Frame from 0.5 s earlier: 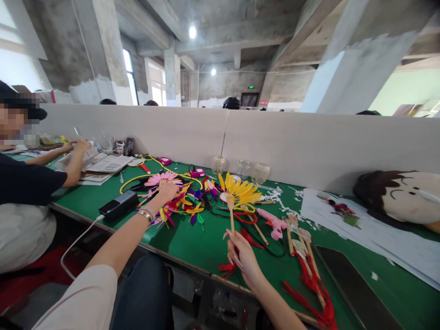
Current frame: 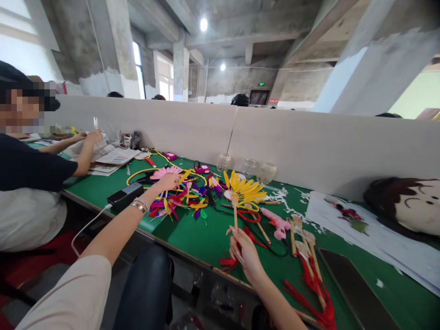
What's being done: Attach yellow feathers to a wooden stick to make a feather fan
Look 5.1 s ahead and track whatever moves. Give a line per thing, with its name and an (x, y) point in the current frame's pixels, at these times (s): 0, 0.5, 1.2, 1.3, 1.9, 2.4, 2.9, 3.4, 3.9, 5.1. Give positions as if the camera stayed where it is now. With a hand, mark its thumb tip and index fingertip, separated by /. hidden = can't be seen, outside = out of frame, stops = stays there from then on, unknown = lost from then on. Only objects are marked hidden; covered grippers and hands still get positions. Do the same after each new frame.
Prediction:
yellow feather fan with wooden handle: (237, 194) (236, 195) (236, 193) (234, 193) (228, 194) (222, 193) (221, 194) (218, 194) (217, 196) (215, 196)
single yellow feather: hidden (197, 192) (214, 193) (210, 188) (203, 187) (201, 185) (196, 186) stops
left hand: (180, 184)/(183, 178) (195, 194)/(199, 186) (215, 202)/(212, 199) (213, 199)/(211, 197) (213, 193)/(211, 194) (209, 192)/(207, 192) (204, 194)/(204, 196) (206, 191)/(205, 195) (207, 190)/(205, 193) (209, 193)/(213, 195)
right hand: (231, 227)/(227, 232) (230, 228)/(227, 233) (231, 228)/(226, 234) (230, 228)/(225, 235) (226, 231)/(222, 238) (221, 234)/(217, 243) (221, 234)/(217, 242) (219, 236)/(215, 244) (218, 237)/(214, 245) (216, 240)/(212, 248)

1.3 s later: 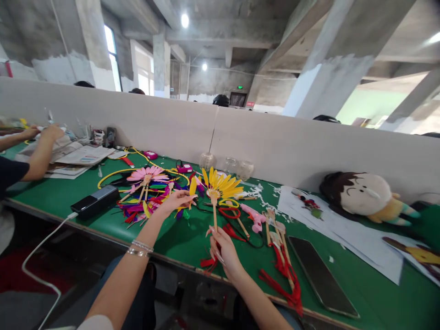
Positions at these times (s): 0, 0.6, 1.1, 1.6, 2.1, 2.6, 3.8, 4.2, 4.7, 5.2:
yellow feather fan with wooden handle: (216, 191) (210, 192) (204, 192) (203, 192) (200, 193) (199, 195) (197, 195) stops
single yellow feather: (192, 187) (185, 186) (183, 184) (178, 185) (176, 186) (176, 187) (175, 187) (174, 187) (173, 185) (177, 183)
left hand: (195, 198)/(193, 196) (195, 192)/(194, 193) (191, 191)/(190, 191) (186, 193)/(186, 195) (188, 190)/(187, 194) stops
right hand: (212, 226)/(208, 233) (208, 230)/(204, 237) (204, 233)/(200, 242) (203, 233)/(199, 241) (202, 235)/(198, 243) (200, 236)/(197, 245) (199, 239)/(194, 247) (199, 239)/(191, 245) stops

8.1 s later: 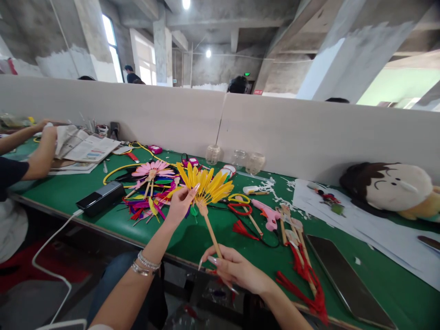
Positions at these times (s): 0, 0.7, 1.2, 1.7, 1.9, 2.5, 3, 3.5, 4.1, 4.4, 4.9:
right hand: (212, 258)/(203, 262) (215, 251)/(205, 252) (208, 256)/(198, 256) (210, 255)/(198, 254) (212, 254)/(199, 253) (210, 259)/(200, 260) (210, 261)/(203, 260) (208, 260)/(200, 259) (210, 255)/(200, 256) (209, 255)/(198, 253) (210, 254)/(198, 252)

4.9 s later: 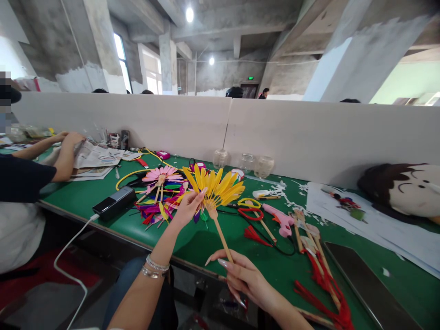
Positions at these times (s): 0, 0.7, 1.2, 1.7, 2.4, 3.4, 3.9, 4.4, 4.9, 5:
yellow feather fan with wooden handle: (212, 199) (212, 197) (213, 197) (214, 197) (216, 199) (225, 207) (237, 226) (241, 222) stops
single yellow feather: (191, 180) (190, 179) (191, 179) (192, 181) (192, 183) (220, 180) (246, 199) (252, 196) stops
left hand: (204, 192)/(201, 203) (199, 190)/(199, 203) (207, 199)/(211, 217) (213, 199)/(225, 213) (215, 199)/(228, 213) (222, 208)/(217, 224) (231, 223)/(225, 233) (233, 219)/(234, 227) stops
right hand: (224, 260)/(210, 258) (224, 260)/(211, 260) (225, 260)/(212, 259) (222, 261)/(211, 262) (222, 262)/(213, 263) (258, 219)/(258, 206) (244, 198)/(241, 200) (249, 199)/(246, 199) stops

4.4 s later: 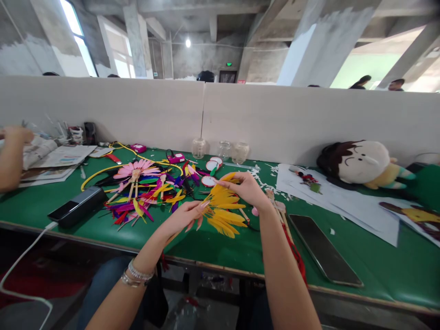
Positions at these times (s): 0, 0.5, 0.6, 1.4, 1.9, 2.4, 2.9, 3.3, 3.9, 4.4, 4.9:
right hand: (220, 183)/(218, 184) (219, 181)/(216, 184) (219, 181)/(217, 184) (218, 179)/(217, 183) (219, 176)/(218, 180) (220, 175)/(221, 180) (221, 175)/(222, 180) (222, 175)/(224, 181) (222, 176)/(224, 180) stops

